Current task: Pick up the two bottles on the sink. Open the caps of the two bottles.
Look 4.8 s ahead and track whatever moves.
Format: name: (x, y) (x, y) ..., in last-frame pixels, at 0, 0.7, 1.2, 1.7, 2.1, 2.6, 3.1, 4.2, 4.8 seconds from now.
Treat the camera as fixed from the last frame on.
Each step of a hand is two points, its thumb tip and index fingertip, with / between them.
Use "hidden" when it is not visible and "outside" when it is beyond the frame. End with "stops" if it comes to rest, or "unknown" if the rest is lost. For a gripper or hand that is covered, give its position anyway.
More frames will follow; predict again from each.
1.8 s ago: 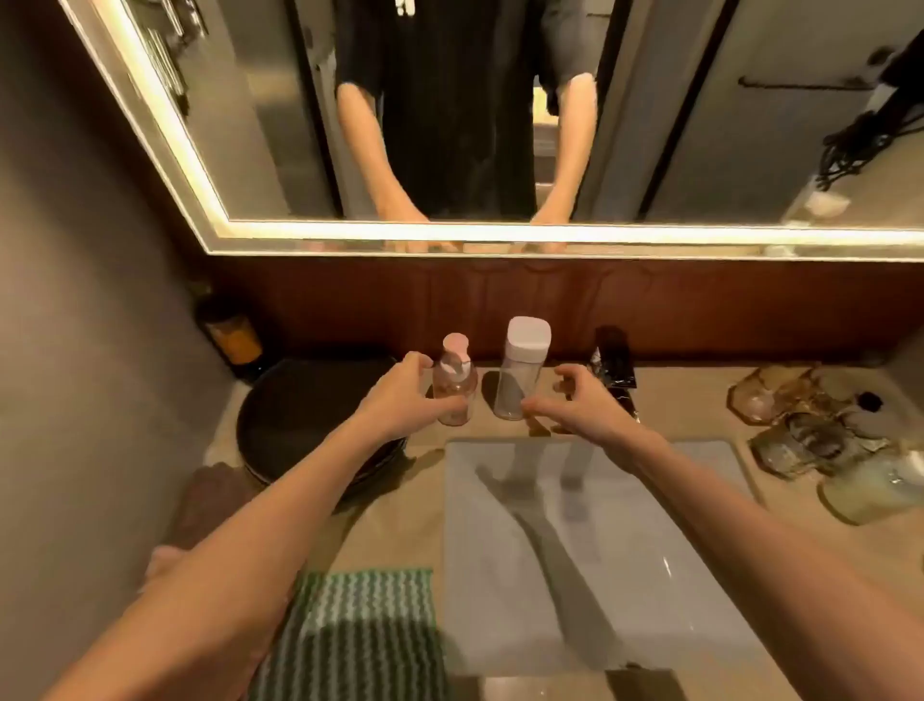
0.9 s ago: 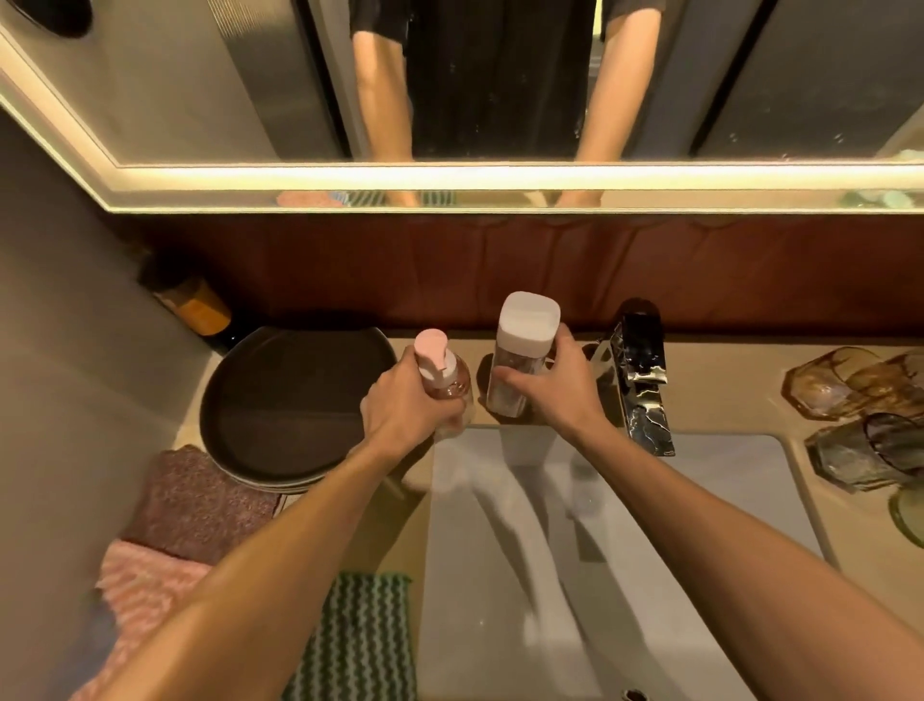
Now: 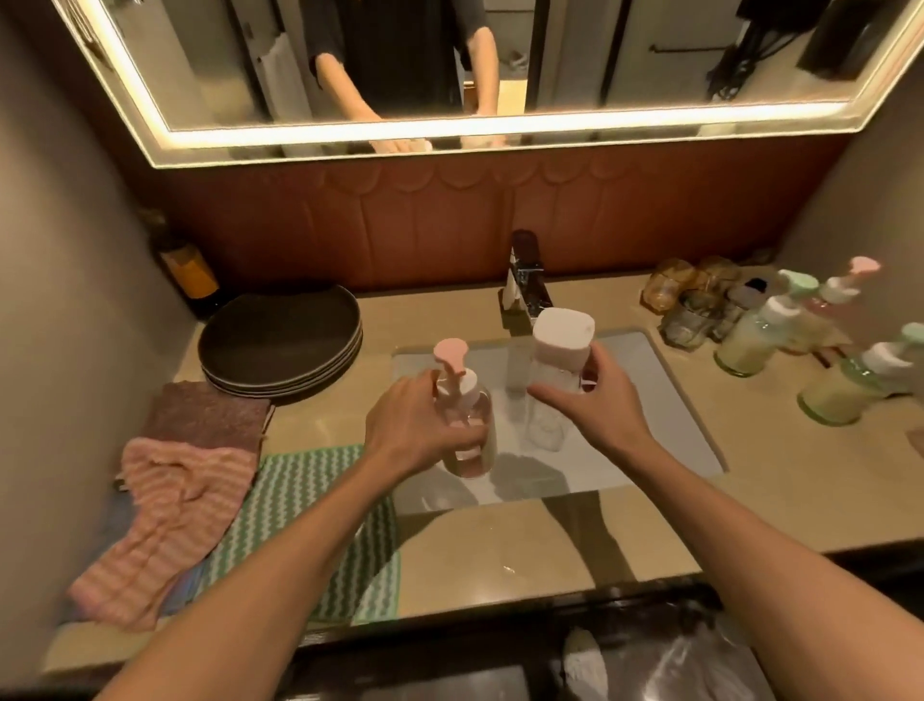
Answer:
pink translucent bottle: (466, 431) (524, 486) (541, 546) (540, 538) stops
pink and white pump cap: (453, 370) (511, 425) (537, 488) (547, 502) stops
tall transparent bottle: (553, 400) (611, 440) (660, 528) (672, 560) (663, 505) (663, 501) (710, 533) (679, 515) (663, 514)
white square cap: (563, 335) (640, 368) (670, 446) (686, 483) (679, 445) (695, 420) (770, 456) (771, 483) (761, 489)
left hand: (489, 426)/(454, 392) (549, 483)/(519, 438) (579, 560)/(531, 492) (643, 613)/(605, 583) (688, 508)/(645, 467) (714, 506)/(668, 461) (761, 527)/(707, 477) (732, 541)/(702, 463) (713, 539)/(686, 464)
right hand: (530, 388)/(566, 340) (611, 409)/(626, 384) (652, 503)/(668, 453) (665, 546)/(685, 477) (660, 487)/(672, 436) (695, 446)/(672, 402) (779, 473)/(729, 448) (766, 460)/(740, 480) (747, 479)/(735, 476)

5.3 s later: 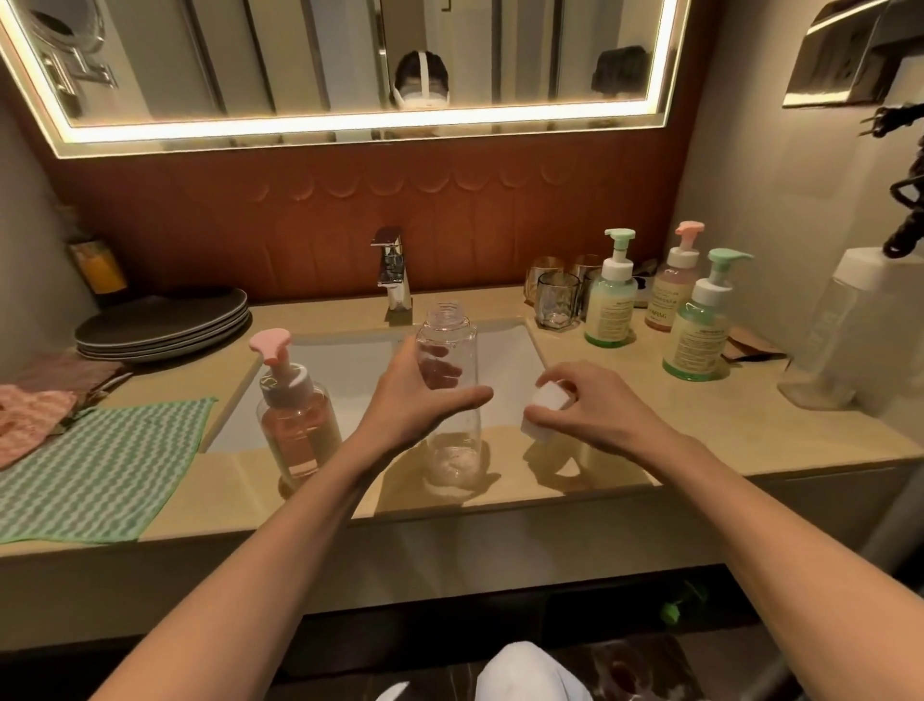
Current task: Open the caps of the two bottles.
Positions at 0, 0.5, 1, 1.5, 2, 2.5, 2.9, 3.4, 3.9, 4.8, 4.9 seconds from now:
pink translucent bottle: (300, 434) (300, 434) (300, 434) (300, 434) (294, 445) (304, 448) (290, 461) (267, 434) (239, 440) (223, 438) (222, 440)
pink and white pump cap: (279, 363) (279, 363) (279, 363) (279, 363) (283, 357) (281, 359) (264, 365) (256, 319) (216, 324) (177, 333) (180, 336)
white square cap: (544, 411) (530, 448) stops
left hand: (493, 393)/(449, 344) (504, 413)/(449, 359) (456, 381)/(397, 325) (175, 355)/(183, 351) (311, 445)/(292, 389) (330, 443)/(321, 397) (305, 467)/(318, 415) (296, 415)/(284, 363) (272, 417)/(254, 369) (248, 414)/(230, 375) (249, 415)/(230, 377)
right hand: (522, 406)/(537, 377) (541, 461)/(539, 435) (493, 337)/(499, 311) (308, 302)/(288, 281) (279, 391)/(275, 376) (249, 385)/(288, 390) (231, 392)/(270, 390) (201, 351)/(247, 338) (186, 354)/(223, 326) (165, 362)/(206, 330) (176, 363)/(203, 333)

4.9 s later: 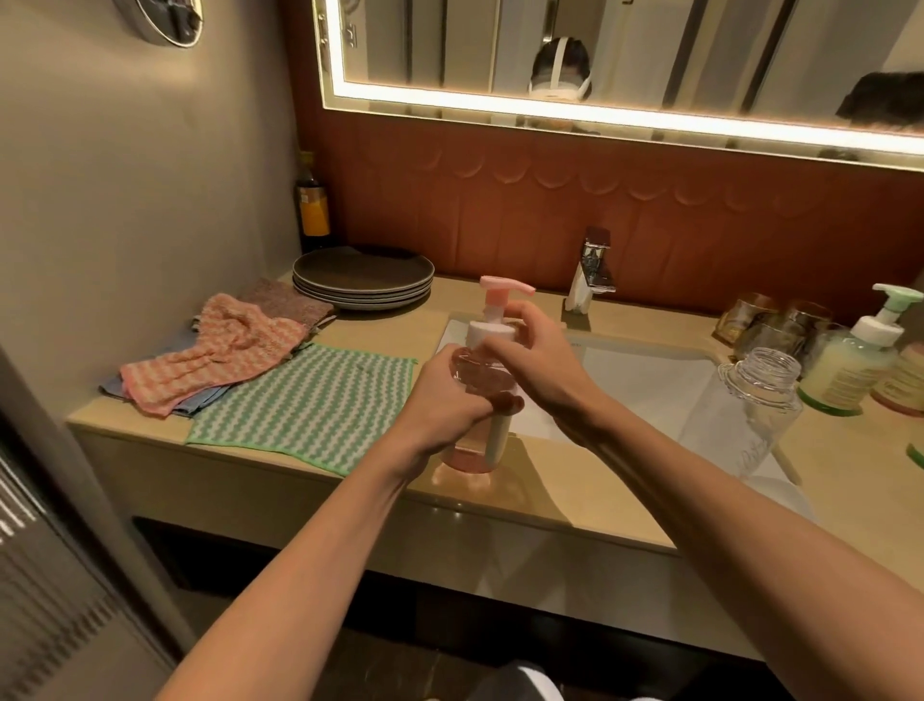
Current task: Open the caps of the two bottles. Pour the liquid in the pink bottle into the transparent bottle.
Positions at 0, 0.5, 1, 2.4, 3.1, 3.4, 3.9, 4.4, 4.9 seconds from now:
pink translucent bottle: (481, 415) (472, 411) (442, 413) (374, 420) (641, 403) (683, 408) (655, 391) (584, 358) (554, 349)
pink and white pump cap: (495, 311) (529, 273) (585, 227) hidden (385, 386) stops
tall transparent bottle: (731, 432) (731, 432) (731, 432) (731, 432) (731, 432) (731, 432) (717, 439) (617, 423) (601, 420)
left hand: (518, 399)/(494, 355) (512, 407)/(488, 362) (481, 410)/(454, 366) (414, 416)/(387, 366) (665, 387)/(638, 334) (714, 408)/(673, 341) (674, 406)/(656, 340) (607, 384)/(585, 318) (573, 382)/(565, 314)
right hand: (470, 333)/(486, 307) (496, 290)/(513, 277) (555, 230)/(565, 233) (410, 396)/(405, 342) (659, 314)/(677, 291) (724, 341)/(730, 303) (701, 375)/(699, 353) (603, 358)/(604, 351) (584, 353)/(584, 345)

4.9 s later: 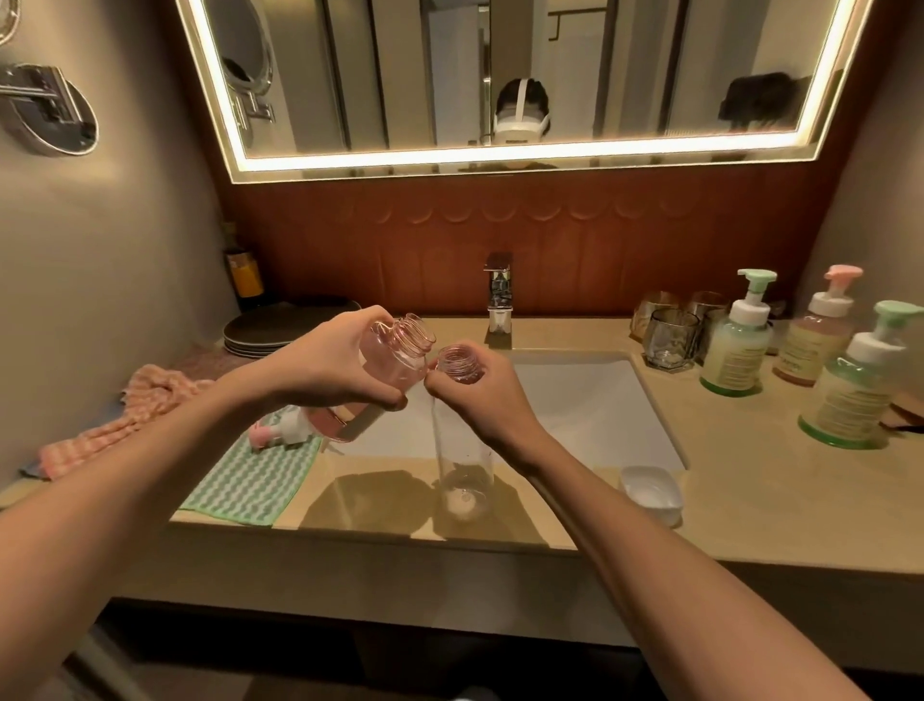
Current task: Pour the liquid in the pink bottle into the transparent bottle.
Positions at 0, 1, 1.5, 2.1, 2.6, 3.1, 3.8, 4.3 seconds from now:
pink translucent bottle: (368, 379) (378, 368) (375, 364) stops
left hand: (411, 405)/(407, 343) (410, 404)/(416, 335) (406, 405)/(417, 335) (404, 405)/(413, 330) stops

